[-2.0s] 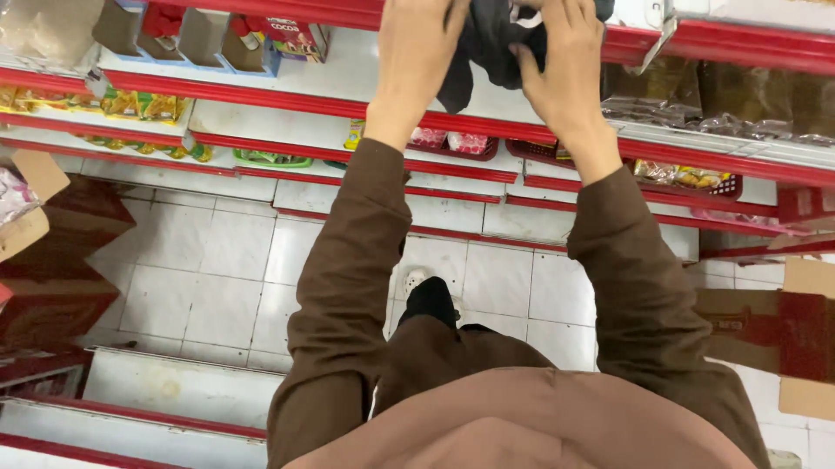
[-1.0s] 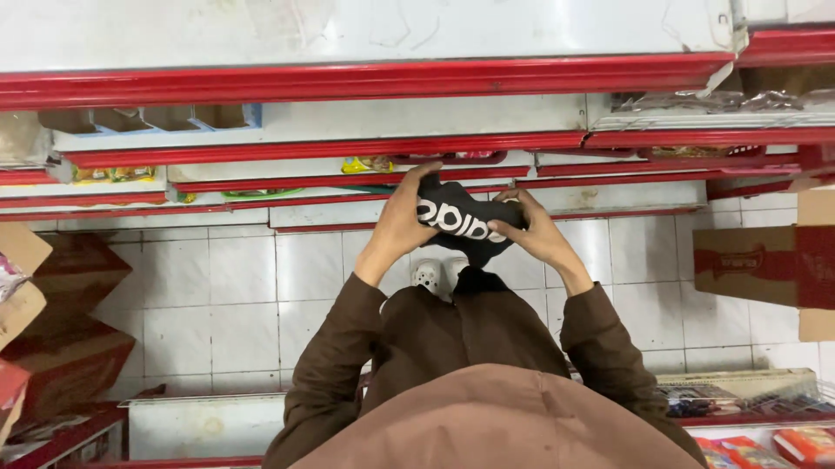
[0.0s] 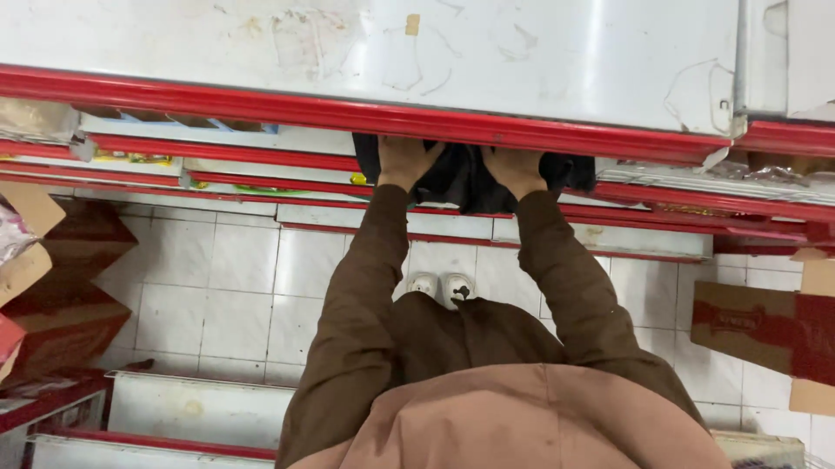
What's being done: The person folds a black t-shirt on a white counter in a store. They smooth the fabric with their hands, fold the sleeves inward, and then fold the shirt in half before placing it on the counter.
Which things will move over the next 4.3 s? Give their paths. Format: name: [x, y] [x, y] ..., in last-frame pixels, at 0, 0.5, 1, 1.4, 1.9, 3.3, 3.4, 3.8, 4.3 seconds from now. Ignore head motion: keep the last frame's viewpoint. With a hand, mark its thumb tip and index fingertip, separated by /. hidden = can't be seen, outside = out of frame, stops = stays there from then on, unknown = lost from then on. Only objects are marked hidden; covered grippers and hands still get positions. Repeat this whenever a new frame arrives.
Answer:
black t-shirt with white logo: [467, 169] [445, 177] [490, 185] [416, 175] [487, 186] [462, 175] [459, 179] [456, 177] [455, 173]
left hand: [449, 160]/[435, 137] [433, 164]/[424, 147] [476, 174]/[471, 156] [398, 162]/[393, 146] [485, 171]/[468, 152] [440, 169]/[421, 145] [440, 165]/[418, 146] [435, 160]/[414, 141] [431, 162]/[415, 145]
right hand: [473, 164]/[487, 147] [440, 164]/[458, 147] [498, 179]/[501, 161] [419, 170]/[426, 152] [500, 170]/[511, 160] [479, 177]/[503, 160] [479, 178]/[503, 163] [479, 160]/[502, 158] [471, 162]/[494, 149]

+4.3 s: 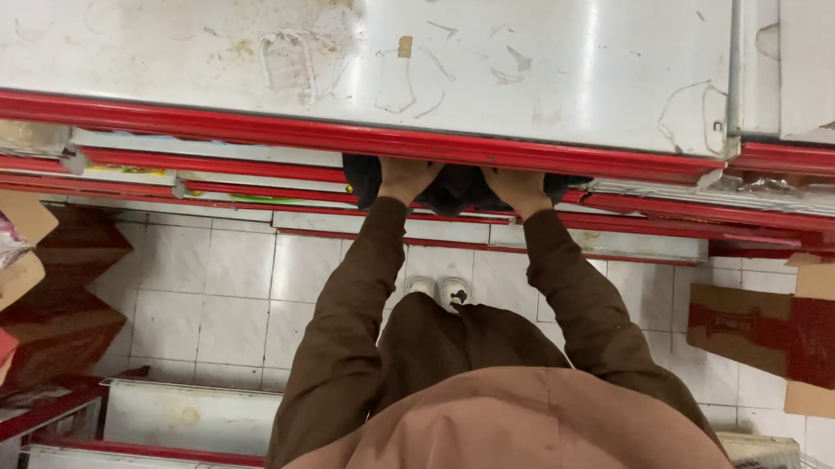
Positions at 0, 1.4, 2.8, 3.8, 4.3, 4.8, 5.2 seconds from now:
black t-shirt with white logo: [461, 184] [486, 198] [444, 186] [433, 180] [479, 192] [442, 187] [478, 197]
left hand: [438, 172]/[422, 154] [470, 184]/[467, 170] [428, 173]/[417, 153] [424, 167]/[407, 145] [476, 177]/[459, 161] [436, 161]/[410, 147] [475, 181]/[451, 158]
right hand: [477, 174]/[501, 161] [497, 183]/[522, 174] [451, 182]/[466, 165] [447, 170]/[460, 157] [498, 176]/[513, 164] [457, 177]/[464, 166] [494, 184]/[510, 170]

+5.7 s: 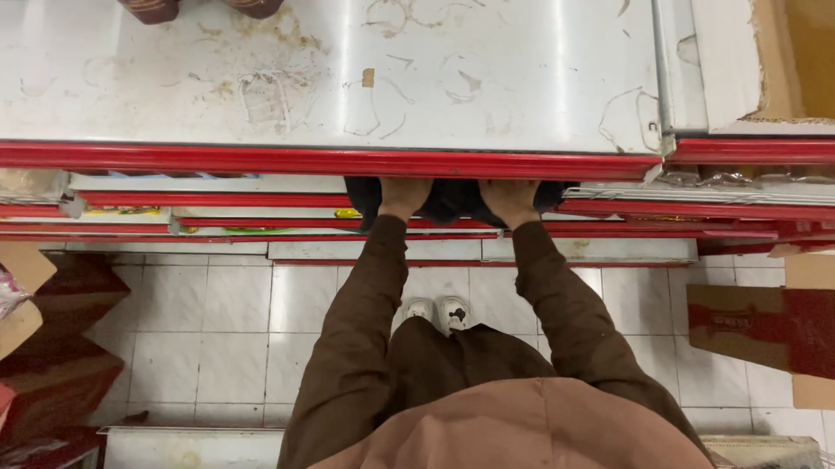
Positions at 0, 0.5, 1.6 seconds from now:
black t-shirt with white logo: [454, 198] [410, 199] [444, 195]
left hand: [435, 170]/[417, 155] [390, 181]/[376, 163] [430, 185]/[416, 167]
right hand: [466, 184]/[481, 175] [424, 192]/[427, 175] [454, 192]/[460, 171]

